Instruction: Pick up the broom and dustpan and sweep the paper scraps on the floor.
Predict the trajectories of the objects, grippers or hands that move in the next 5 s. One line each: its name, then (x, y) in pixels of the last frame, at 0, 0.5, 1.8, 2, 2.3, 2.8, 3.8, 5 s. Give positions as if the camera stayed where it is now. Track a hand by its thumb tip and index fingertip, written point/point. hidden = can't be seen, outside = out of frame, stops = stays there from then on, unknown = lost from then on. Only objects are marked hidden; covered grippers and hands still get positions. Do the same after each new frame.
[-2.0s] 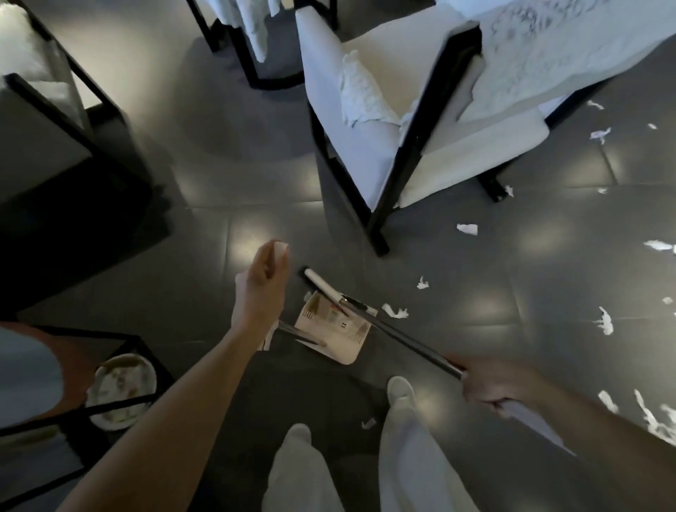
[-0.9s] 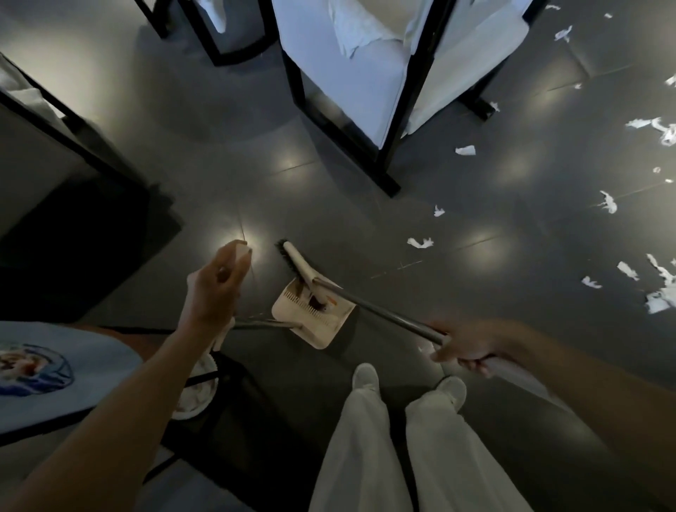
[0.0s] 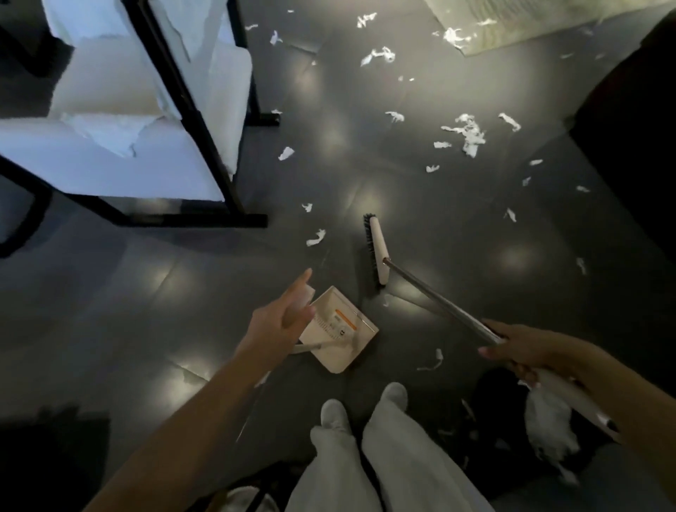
broom with metal handle: (444, 302) (417, 351) (373, 175) (376, 144) (355, 80) (308, 59) outside outside
beige long-handled dustpan: (337, 329) (358, 334) (323, 180) (319, 151) (302, 103) (275, 56) outside outside
left hand: (314, 305)/(308, 269) (320, 285)/(324, 252) (265, 145)/(250, 130) (264, 123)/(249, 106) (256, 76)/(241, 60) (228, 28)/(217, 17) outside outside
right hand: (481, 355)/(473, 325) (453, 407)/(444, 370) (416, 181)/(396, 177) (419, 147)/(396, 140) (391, 87)/(376, 81) (338, 56)/(323, 62) outside outside

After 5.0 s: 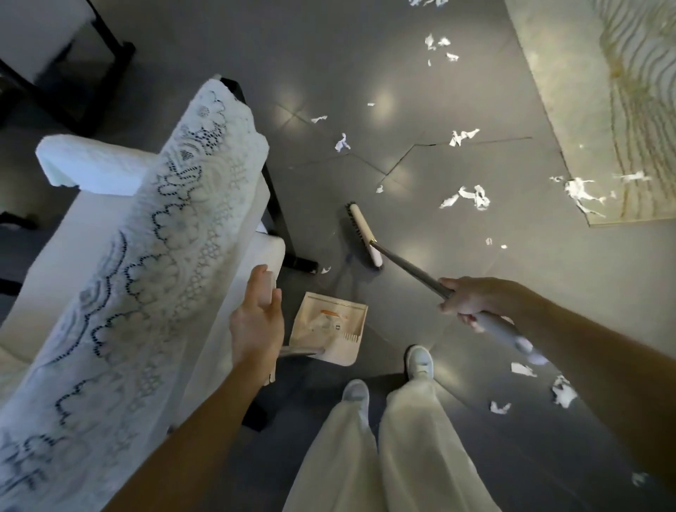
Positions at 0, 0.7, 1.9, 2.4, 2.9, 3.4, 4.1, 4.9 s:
broom with metal handle: (417, 273) (388, 334) (632, 416) outside (668, 438) outside (639, 406) (623, 402)
beige long-handled dustpan: (328, 328) (308, 330) (556, 331) (667, 373) (667, 340) (637, 319) (617, 302) (612, 288)
large clump of white paper scraps: (563, 391) (563, 391) (563, 391) (563, 391) (536, 322) hidden hidden hidden
left hand: (274, 288)/(264, 266) (274, 278)/(272, 253) (560, 264)/(579, 249) outside outside outside (663, 253)/outside (662, 247)/outside
right hand: (443, 310)/(435, 289) (434, 373)/(422, 343) outside/(663, 460) outside outside/(663, 467) outside (614, 469)/(638, 433) (608, 489)/(615, 461)

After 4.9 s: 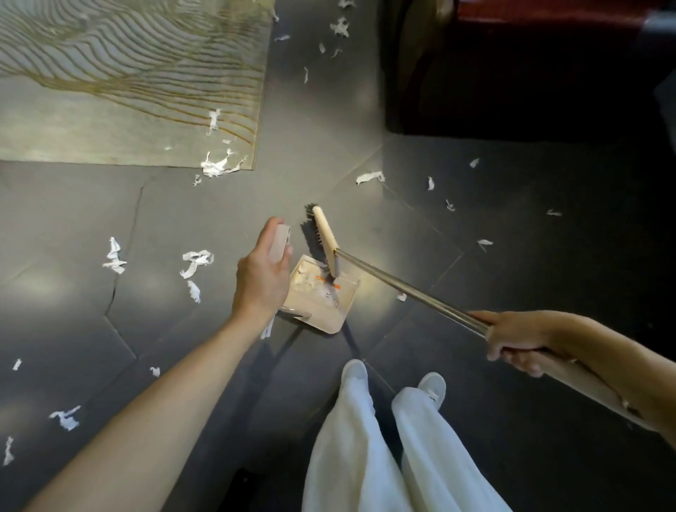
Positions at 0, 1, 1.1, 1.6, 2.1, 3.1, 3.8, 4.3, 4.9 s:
broom with metal handle: (417, 295) (543, 324) (575, 306) (640, 250) outside outside (672, 123) (663, 168) (612, 151)
beige long-handled dustpan: (320, 296) (468, 288) (490, 277) (591, 213) (636, 173) outside outside (667, 161) (635, 185)
left hand: (287, 245)/(285, 227) (458, 232)/(471, 212) (479, 221)/(494, 203) (580, 149)/(594, 131) (618, 124)/(634, 105) outside (638, 135)/(632, 122) (625, 121)/(614, 105) (588, 163)/(583, 148)
right hand: (489, 356)/(463, 320) (593, 398)/(579, 356) (625, 384)/(611, 342) outside/(662, 271) outside outside outside outside (671, 163)/(625, 148)

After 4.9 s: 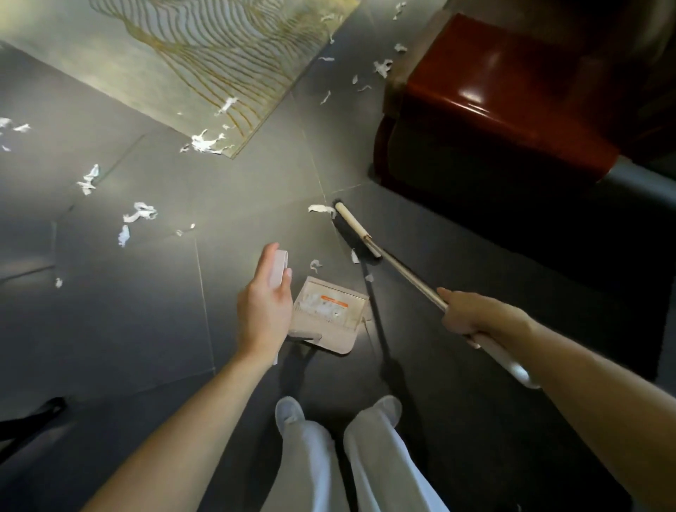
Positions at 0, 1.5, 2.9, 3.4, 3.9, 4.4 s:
broom with metal handle: (414, 280) (385, 346) (204, 385) (308, 247) (330, 162) (278, 144)
beige long-handled dustpan: (328, 316) (301, 345) (109, 419) (193, 286) (271, 176) (224, 153)
left hand: (283, 269)/(279, 251) (259, 297)/(254, 276) (41, 403)/(38, 377) (145, 259)/(130, 234) (228, 145)/(220, 129) (177, 139)/(162, 128)
right hand: (453, 322)/(438, 284) (441, 404)/(411, 353) (258, 421)/(237, 376) (351, 278)/(328, 253) (363, 179)/(347, 171) (324, 148)/(299, 143)

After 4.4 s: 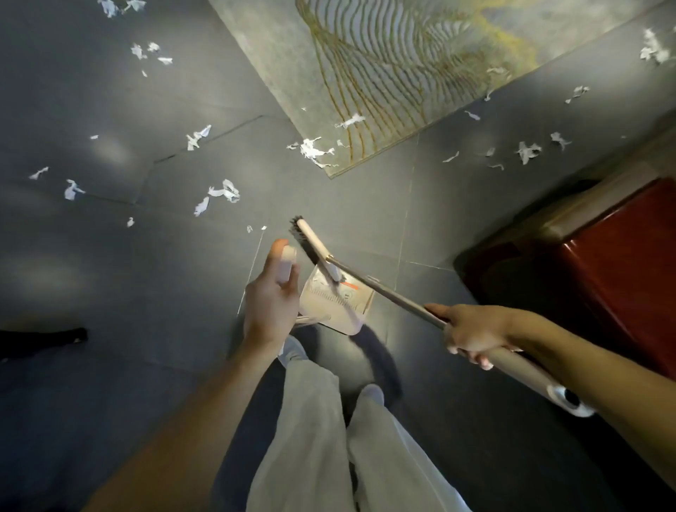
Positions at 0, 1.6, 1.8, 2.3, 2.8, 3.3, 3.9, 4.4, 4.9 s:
broom with metal handle: (396, 298) (264, 110) (246, 93) (191, 116) (127, 129) (31, 107) outside outside outside
beige long-handled dustpan: (336, 300) (212, 129) (198, 127) (144, 140) (70, 163) outside outside outside outside
looped white paper scrap: (220, 194) (237, 239) (232, 232) hidden hidden hidden hidden hidden hidden
left hand: (296, 263)/(287, 243) (150, 135)/(133, 123) (134, 132)/(116, 126) (78, 135)/(61, 132) (2, 164)/outside outside outside outside outside
right hand: (447, 347)/(418, 304) (307, 77)/(319, 86) (293, 69)/(305, 73) (220, 105)/(216, 120) (168, 104)/(151, 124) (69, 98)/(59, 110) (19, 43)/(6, 64) outside outside

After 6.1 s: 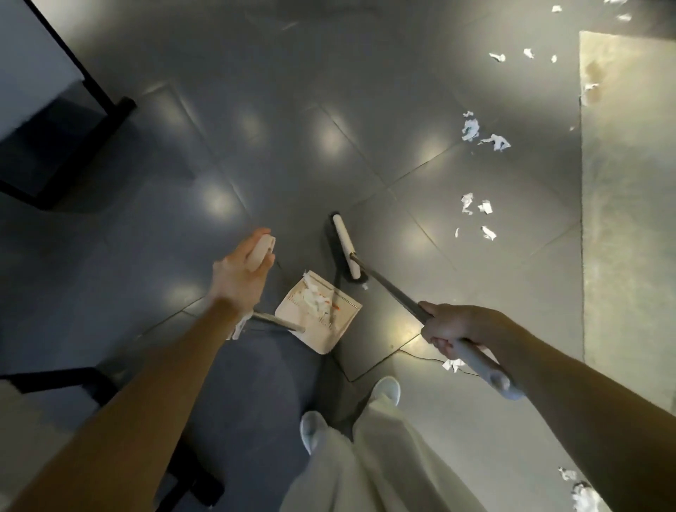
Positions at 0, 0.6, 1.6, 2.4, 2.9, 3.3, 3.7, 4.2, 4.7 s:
broom with metal handle: (399, 296) (411, 334) (510, 494) (614, 294) (647, 177) (621, 186) (642, 210) (675, 134) (627, 40)
beige long-handled dustpan: (318, 312) (331, 296) (459, 407) (525, 270) (572, 184) (592, 162) (604, 168) (623, 105) (570, 34)
left hand: (269, 248)/(268, 233) (303, 235)/(314, 218) (505, 346)/(528, 338) (515, 199)/(529, 183) (562, 127)/(572, 111) (566, 112)/(568, 99) (582, 102)/(578, 87) (594, 46)/(584, 33) outside
right hand: (434, 340)/(416, 328) (449, 414)/(434, 363) outside (629, 362)/(619, 347) (674, 227)/(655, 220) (660, 225)/(642, 222) outside outside (650, 64)/(639, 65)

